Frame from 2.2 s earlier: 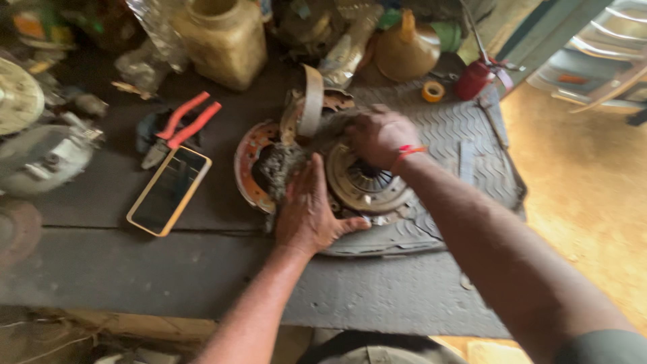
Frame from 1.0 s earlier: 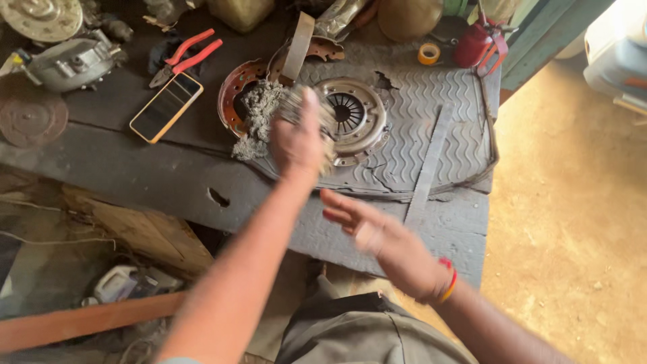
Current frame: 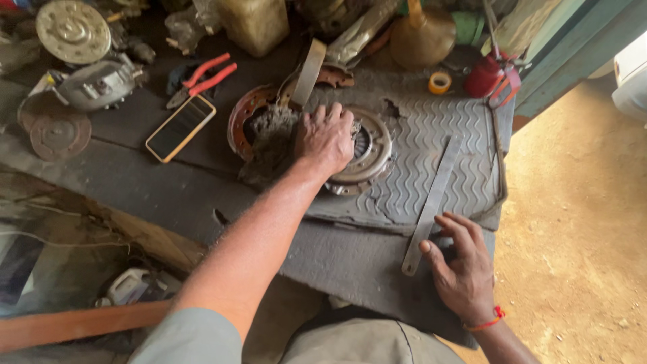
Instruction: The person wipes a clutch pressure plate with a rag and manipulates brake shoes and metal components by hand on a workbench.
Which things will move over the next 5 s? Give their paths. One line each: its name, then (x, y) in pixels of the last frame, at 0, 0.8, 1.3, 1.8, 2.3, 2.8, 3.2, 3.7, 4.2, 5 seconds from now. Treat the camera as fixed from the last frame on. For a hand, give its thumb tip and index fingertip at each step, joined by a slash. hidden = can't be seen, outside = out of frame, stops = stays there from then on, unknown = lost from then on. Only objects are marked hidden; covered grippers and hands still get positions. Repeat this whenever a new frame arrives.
round metal clutch pressure plate: (352, 147) (343, 134) (343, 134) (345, 137) (342, 135) (342, 117) (340, 108) (319, 122) (340, 136) (342, 138)
wad of grey cotton rag: (321, 140) (310, 122) (462, 203) (447, 212) stops
left hand: (342, 131)/(343, 120) (313, 100)/(321, 114) (417, 190)/(390, 128) (381, 189)/(357, 124) (387, 184)/(365, 125) (380, 144)/(357, 124) (314, 92)/(339, 97) (289, 99)/(308, 100) (311, 123)/(320, 130) (288, 110)/(296, 112)
right hand: (423, 244)/(439, 218) (435, 235)/(445, 209) (439, 203)/(452, 174) (432, 217)/(444, 185) (431, 212)/(442, 182) stops

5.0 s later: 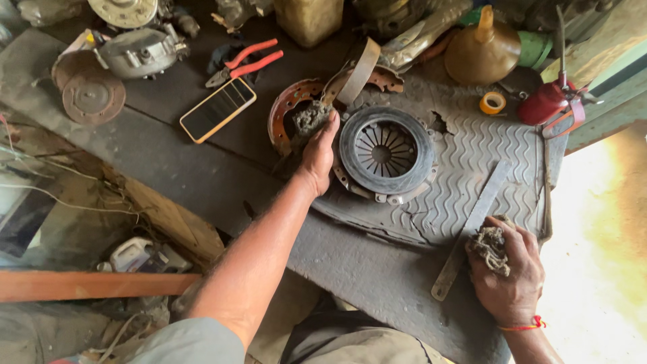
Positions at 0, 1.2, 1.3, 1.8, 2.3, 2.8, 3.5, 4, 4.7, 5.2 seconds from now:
round metal clutch pressure plate: (383, 153) (376, 154) (376, 153) (370, 150) (370, 148) (369, 153) (380, 150) (373, 155) (371, 153) (375, 157)
wad of grey cotton rag: (490, 248) (480, 249) (480, 248) (507, 247) (467, 195) (352, 108) (385, 136) (413, 159) (405, 142) (515, 175)
left hand: (333, 115)/(336, 116) (327, 116)/(335, 116) (323, 113)/(333, 113) (316, 110)/(346, 113) (318, 109)/(342, 113) (328, 126)/(342, 117) (318, 114)/(345, 116) (338, 123)/(346, 115) (347, 127)/(344, 115) (345, 130)/(346, 118)
right hand: (472, 245)/(489, 220) (464, 249)/(483, 220) (466, 249)/(481, 218) (508, 234)/(503, 226) (524, 176)/(470, 164) (354, 121)/(357, 118) (330, 152)/(323, 144) (415, 153)/(410, 151) (406, 153)/(400, 135) (560, 139)/(533, 136)

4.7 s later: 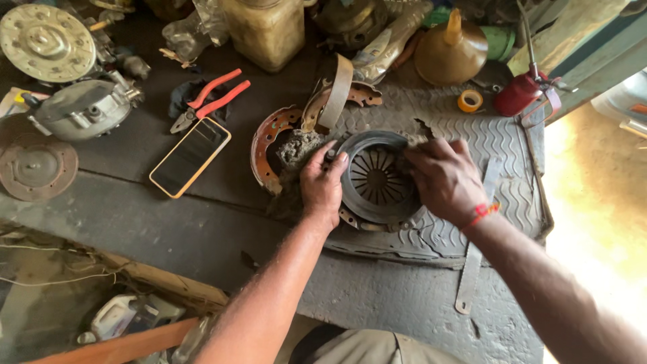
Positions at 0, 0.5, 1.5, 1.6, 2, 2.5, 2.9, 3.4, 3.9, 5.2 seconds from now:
round metal clutch pressure plate: (378, 178) (381, 181) (379, 178) (379, 177) (380, 179) (381, 175) (385, 178) (392, 178) (386, 179) (394, 191)
wad of grey cotton rag: (412, 162) (539, 185) (434, 196) (427, 210) (426, 222) (337, 216) (380, 254) (330, 187) (449, 193) (383, 149)
left hand: (346, 154)/(338, 140) (344, 157)/(340, 143) (352, 155)/(343, 142) (351, 153)/(342, 140) (348, 154)/(344, 143) (328, 153)/(334, 138) (310, 149)/(339, 144) (297, 145)/(347, 146) (362, 168)/(345, 145) (372, 176)/(355, 151)
right hand: (415, 173)/(405, 155) (582, 145)/(551, 143) (443, 190)/(444, 175) (438, 203)/(433, 202) (435, 217)/(428, 215) (339, 226)/(339, 214) (388, 254)/(373, 238) (334, 203)/(338, 182) (455, 190)/(439, 177) (419, 153)/(400, 136)

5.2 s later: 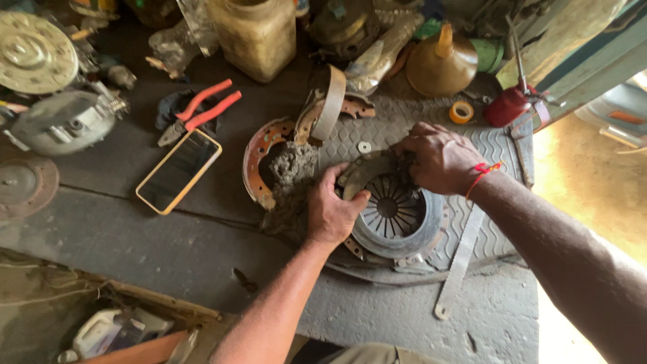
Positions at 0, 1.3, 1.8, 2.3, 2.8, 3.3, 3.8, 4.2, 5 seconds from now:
wad of grey cotton rag: (379, 165) (390, 127) (431, 175) (435, 201) (490, 241) (455, 189) stops
dark cloth: (184, 110) (184, 110) (184, 110) (184, 110) (184, 110) (184, 110) (184, 110) (171, 103) (191, 40)
left hand: (367, 193)/(350, 166) (364, 191)/(335, 147) (364, 193)/(335, 155) (362, 187)/(330, 156) (367, 189)/(347, 159) (383, 197)/(364, 163) (281, 98)/(278, 84) (184, 93)/(179, 91) (179, 17)/outside
right hand: (416, 170)/(397, 152) (401, 141)/(378, 129) (446, 178)/(431, 167) (450, 214)/(436, 178) (510, 235)/(502, 214) (430, 220)/(444, 186) (452, 189)/(458, 177) stops

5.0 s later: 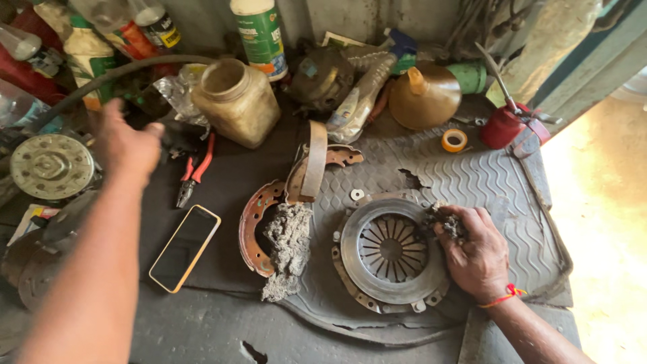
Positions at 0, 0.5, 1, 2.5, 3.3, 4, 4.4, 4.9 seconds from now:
round metal clutch pressure plate: (391, 253) (391, 253) (391, 253) (391, 253) (386, 230) (381, 250) (378, 259) (388, 254)
wad of grey cotton rag: (447, 224) (449, 225) (452, 223) (450, 223) (431, 213) (506, 302) (467, 282) (400, 296)
dark cloth: (177, 133) (195, 160) stops
rusty curved brake shoe: (315, 160) (315, 160) (322, 137) (274, 127) stops
rusty curved brake shoe: (337, 155) (337, 155) (342, 154) (270, 145) stops
clear spray bottle with blue nozzle: (360, 101) (360, 101) (368, 105) (391, 118) stops
left hand: (158, 123)/(124, 101) (332, 182)/(284, 138) (318, 168)/(306, 144) (391, 197)/(380, 179) (360, 211)/(339, 191) (344, 283)/(335, 261) (376, 326)/(359, 258) (402, 330)/(381, 271)
right hand: (439, 227)/(445, 211) (442, 228)/(450, 210) (444, 227)/(450, 209) (441, 224)/(447, 206) (426, 226)/(424, 199) (526, 283)/(515, 272) (465, 269)/(453, 244) (418, 324)/(401, 299)

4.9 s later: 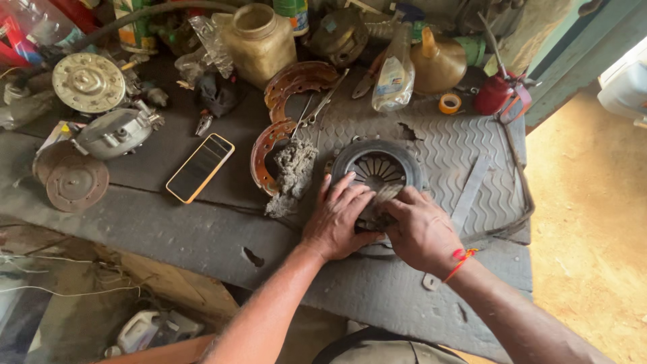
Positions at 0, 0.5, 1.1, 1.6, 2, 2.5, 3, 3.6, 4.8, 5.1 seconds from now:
round metal clutch pressure plate: (377, 180) (386, 184) (406, 133) (399, 185) (395, 173) (401, 175) (396, 178) (393, 178) (394, 180) (405, 179)
wad of grey cotton rag: (382, 205) (456, 239) (453, 223) (454, 222) (457, 222) (435, 112) (385, 182) (383, 132) (449, 206) (470, 216)
left hand: (380, 238)/(369, 191) (388, 238)/(374, 199) (390, 128)/(388, 151) (350, 154)/(369, 171) (352, 146)/(335, 139) (393, 226)/(349, 159) (389, 228)/(344, 156) (386, 223)/(343, 155) (387, 225)/(342, 155) (395, 218)/(356, 154)
right hand: (394, 228)/(383, 208) (468, 227)/(457, 218) (458, 225)/(460, 215) (459, 222)/(464, 211) (467, 222)/(468, 214) (437, 124)/(437, 113) (396, 191)/(383, 187) (386, 119)/(385, 113) (460, 210)/(444, 185) (477, 238)/(477, 204)

